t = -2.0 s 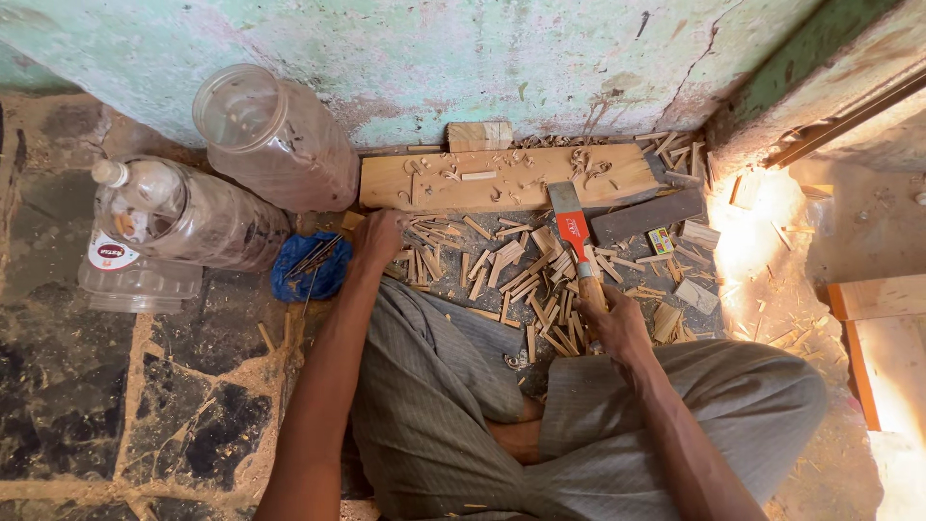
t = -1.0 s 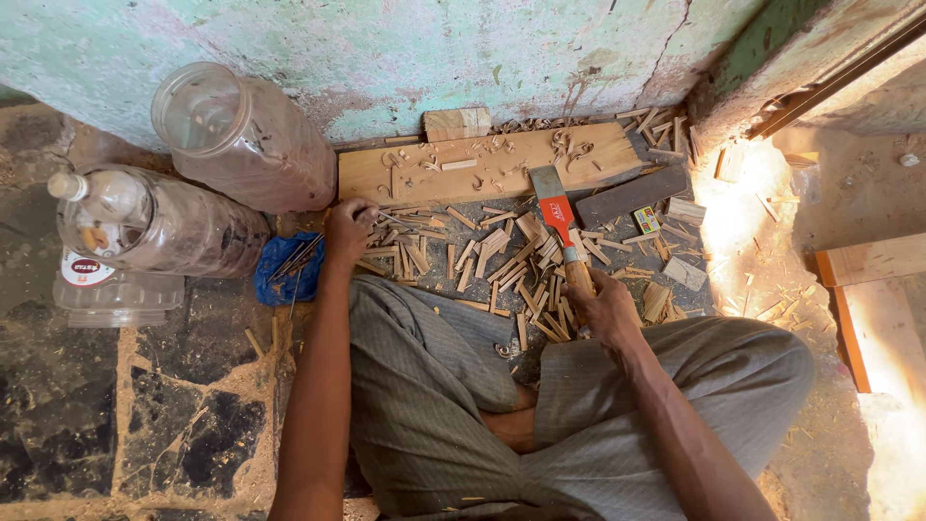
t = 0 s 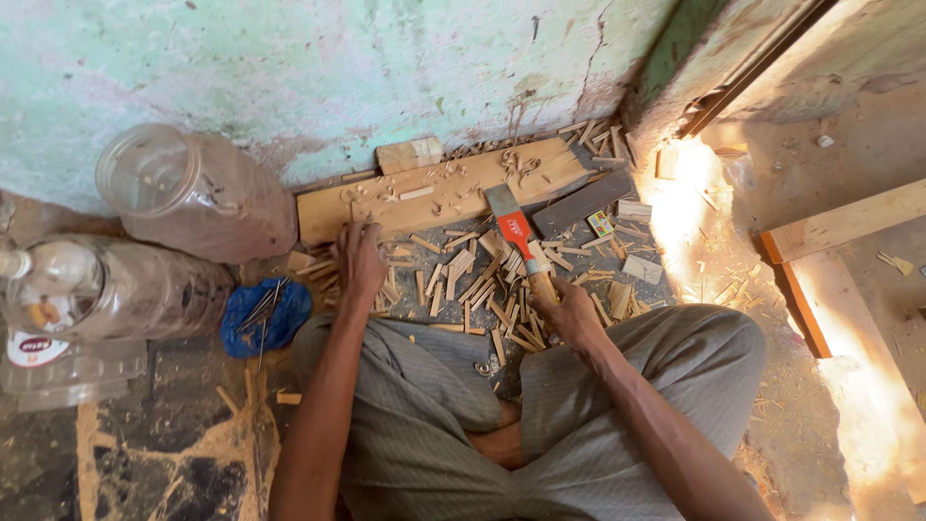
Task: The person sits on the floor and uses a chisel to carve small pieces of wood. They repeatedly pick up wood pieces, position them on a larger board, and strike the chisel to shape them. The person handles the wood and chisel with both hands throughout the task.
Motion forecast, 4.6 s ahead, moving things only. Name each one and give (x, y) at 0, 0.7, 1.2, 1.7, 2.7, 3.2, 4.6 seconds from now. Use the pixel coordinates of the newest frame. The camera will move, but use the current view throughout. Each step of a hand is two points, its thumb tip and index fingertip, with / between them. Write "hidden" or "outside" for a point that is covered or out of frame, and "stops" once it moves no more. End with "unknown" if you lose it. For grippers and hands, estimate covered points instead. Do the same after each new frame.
pale flat wooden strip: (415, 192) (444, 188) (411, 180) (422, 171) (413, 207) stops
left hand: (384, 250)/(377, 229) (440, 187)/(439, 177) (404, 190)/(400, 186) (417, 183)/(412, 182) (398, 220)/(395, 202) (326, 227)/(327, 231) (350, 245)/(357, 243)

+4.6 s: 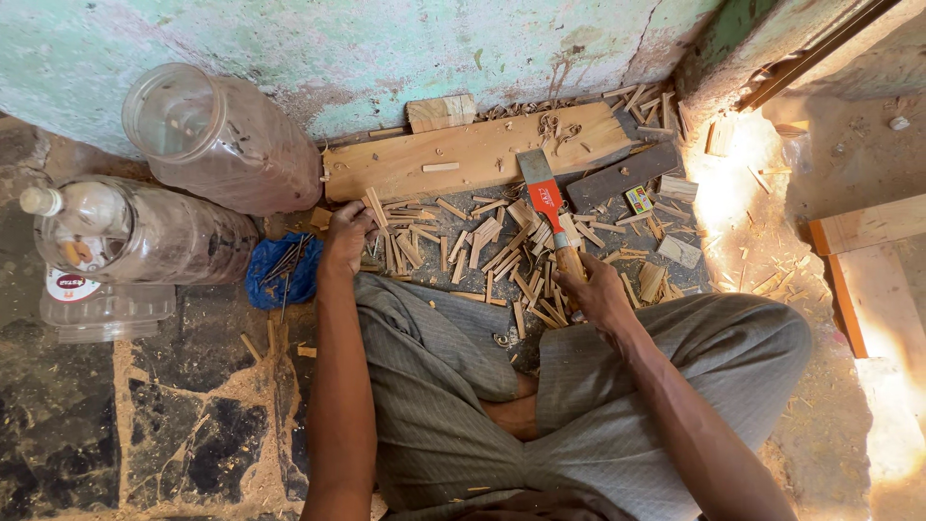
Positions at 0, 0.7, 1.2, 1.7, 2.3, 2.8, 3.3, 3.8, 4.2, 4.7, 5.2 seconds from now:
wide flat wood offcut: (408, 250) (408, 250) (408, 250) (413, 240) (434, 228) (400, 228) (382, 233) stops
small narrow wooden stick: hidden hidden hidden hidden hidden hidden hidden hidden (494, 260) (499, 261) (443, 168)
left hand: (374, 203)/(381, 201) (373, 218)/(359, 216) (411, 245)/(395, 223) (416, 234)/(416, 217) (423, 237)/(419, 225) (389, 222)/(389, 215) (427, 235)/(429, 234) (485, 267)/(481, 263) (491, 265)/(490, 262) (493, 271)/(490, 268) (434, 184)/(441, 179)

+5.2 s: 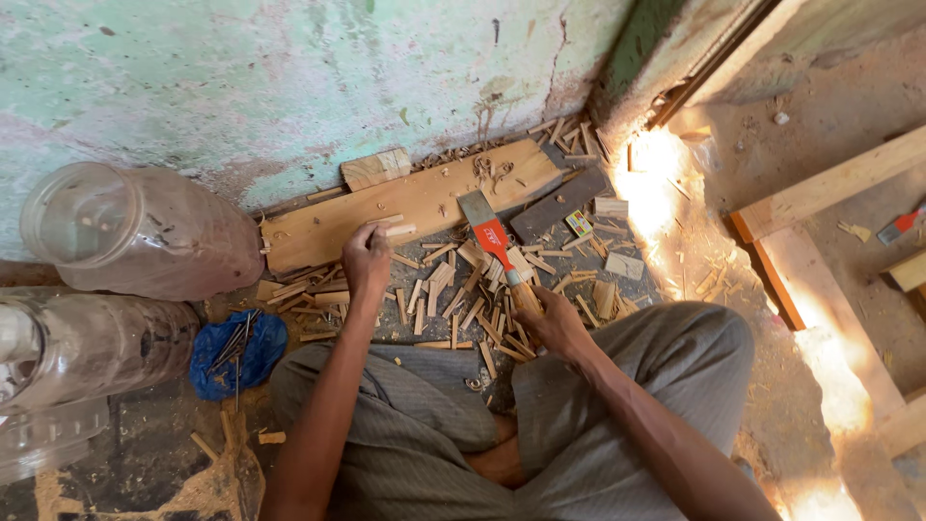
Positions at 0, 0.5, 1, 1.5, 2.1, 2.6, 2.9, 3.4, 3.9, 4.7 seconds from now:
red chisel with wooden handle: (505, 262) (509, 265) (512, 266) (515, 266) (488, 274) (487, 273) (478, 259) (477, 262) (473, 262) (436, 269)
small narrow wooden stick: (386, 220) (380, 212) (379, 209) (384, 198) (386, 195) (390, 195) (395, 191) stops
left hand: (380, 237)/(386, 230) (384, 222)/(383, 210) (387, 231)/(384, 221) (393, 215)/(389, 204) (397, 205)/(387, 189) (401, 205)/(381, 182) (408, 207)/(402, 190) (406, 207)/(396, 183) (410, 206)/(367, 173) (400, 218)/(342, 193)
right hand: (515, 312)/(531, 290) (517, 315)/(526, 305) (518, 317)/(527, 305) (523, 318)/(535, 296) (504, 339)/(516, 296) (499, 338)/(522, 293) (487, 320)/(506, 281) (488, 324)/(508, 284) (484, 325)/(504, 283) (457, 314)/(465, 291)

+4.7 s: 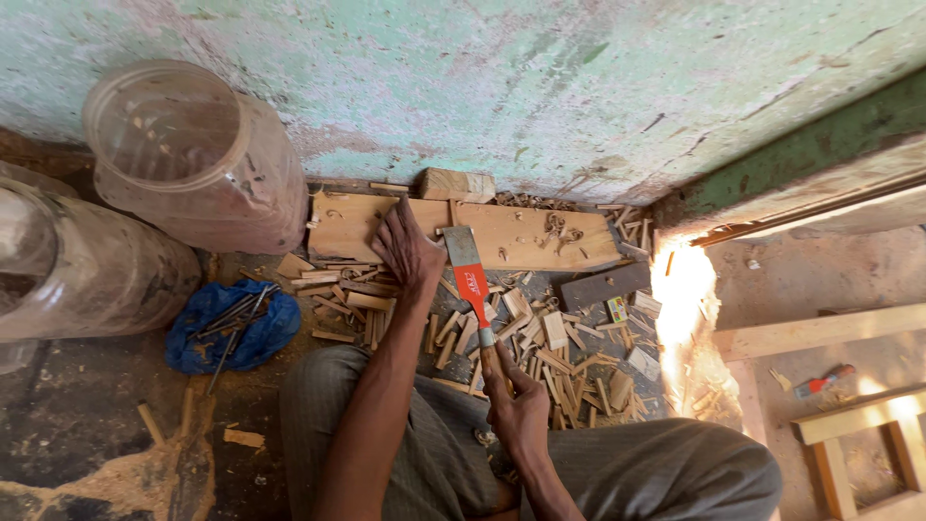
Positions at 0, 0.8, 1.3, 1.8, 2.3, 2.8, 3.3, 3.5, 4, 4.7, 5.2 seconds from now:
red chisel with wooden handle: (479, 313) (482, 310) (478, 291) (476, 289) (525, 310) (502, 296) (488, 317) (484, 314) (485, 307) (479, 291) (522, 312)
left hand: (442, 241)/(399, 195) (444, 231)/(397, 193) (450, 237)/(397, 201) (443, 230)/(402, 195) (456, 237)/(461, 217) (452, 238)/(430, 198) (448, 239)/(413, 191) (451, 231)/(413, 194) (449, 231)/(408, 193) (440, 240)/(410, 193) (467, 238)/(464, 220)
right hand: (489, 368)/(498, 344) (492, 355)/(498, 334) (484, 346)/(493, 324) (483, 337)/(491, 315) (510, 371)/(535, 338) (508, 357)/(516, 334) (499, 376)/(506, 354) (494, 373)/(501, 350) (494, 363)/(499, 339) (491, 347)/(494, 323) (517, 365)/(530, 344)

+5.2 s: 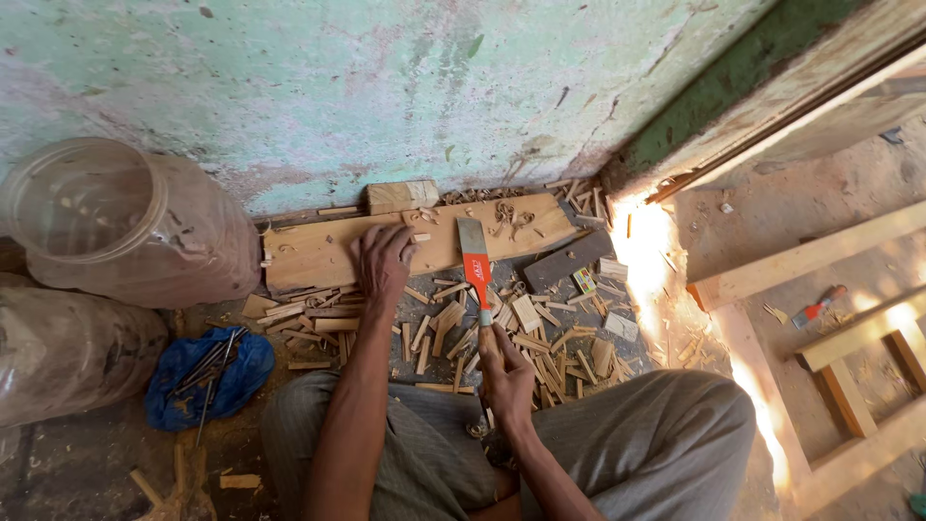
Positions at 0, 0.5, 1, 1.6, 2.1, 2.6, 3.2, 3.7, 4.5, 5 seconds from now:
red chisel with wooden handle: (482, 298) (445, 290) (452, 308) (453, 312) (447, 299) (445, 295) (438, 287) (478, 294) (454, 314) (436, 288)
left hand: (417, 238)/(410, 221) (410, 242)/(376, 205) (414, 243)/(374, 207) (410, 251)/(370, 209) (407, 243)/(370, 206) (406, 241)/(371, 208) (400, 249)/(371, 208) (420, 241)/(412, 219) (408, 243)/(376, 203) (406, 247)/(371, 204)
right hand: (484, 350)/(497, 327) (462, 347)/(464, 322) (467, 357)/(469, 335) (468, 364)/(469, 344) (466, 363)/(474, 333) (464, 353)/(472, 328) (450, 341)/(457, 314) (484, 352)/(500, 326) (473, 376)/(475, 361) (449, 343)/(447, 331)

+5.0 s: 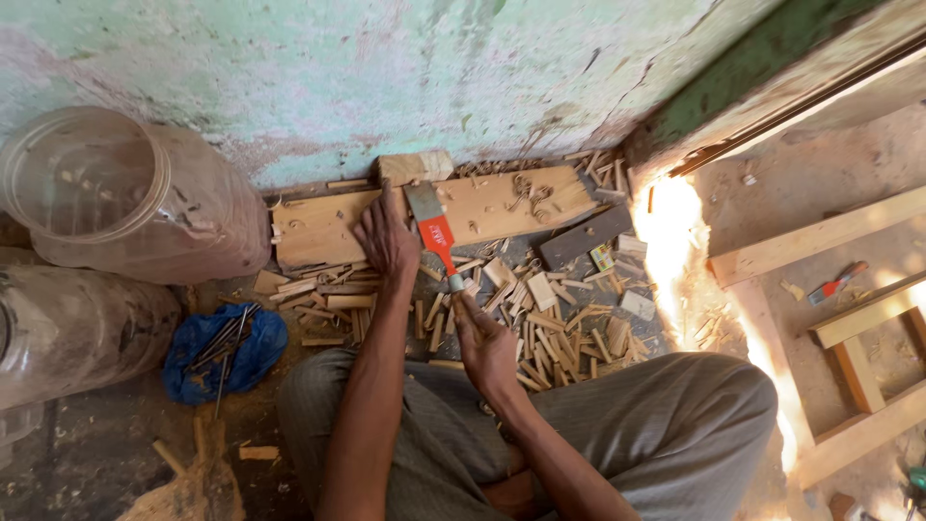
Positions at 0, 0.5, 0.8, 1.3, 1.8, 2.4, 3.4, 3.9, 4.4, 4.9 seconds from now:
red chisel with wooden handle: (447, 263) (459, 290) (445, 268) (450, 260) (491, 273) (461, 287) (490, 275) (480, 266) (472, 264) (466, 268)
small narrow wooden stick: (407, 198) (417, 199) (408, 194) (406, 194) (415, 195) (417, 199) (400, 198) (389, 223) (306, 269) (324, 272)
left hand: (416, 221)/(380, 175) (402, 222)/(376, 175) (404, 221)/(373, 174) (409, 221)/(381, 180) (432, 216)/(418, 195) (410, 224)/(421, 213) (398, 199)/(402, 182) (400, 229)/(401, 234) (316, 270)/(298, 269) (333, 279)/(322, 275)
right hand: (460, 320)/(458, 307) (475, 341)/(475, 324) (456, 317)/(456, 294) (471, 318)/(472, 293) (495, 331)/(508, 305) (479, 347)/(475, 333) (489, 328)/(511, 304) (473, 317)/(494, 294) (463, 315)/(479, 291) (459, 323)/(472, 301)

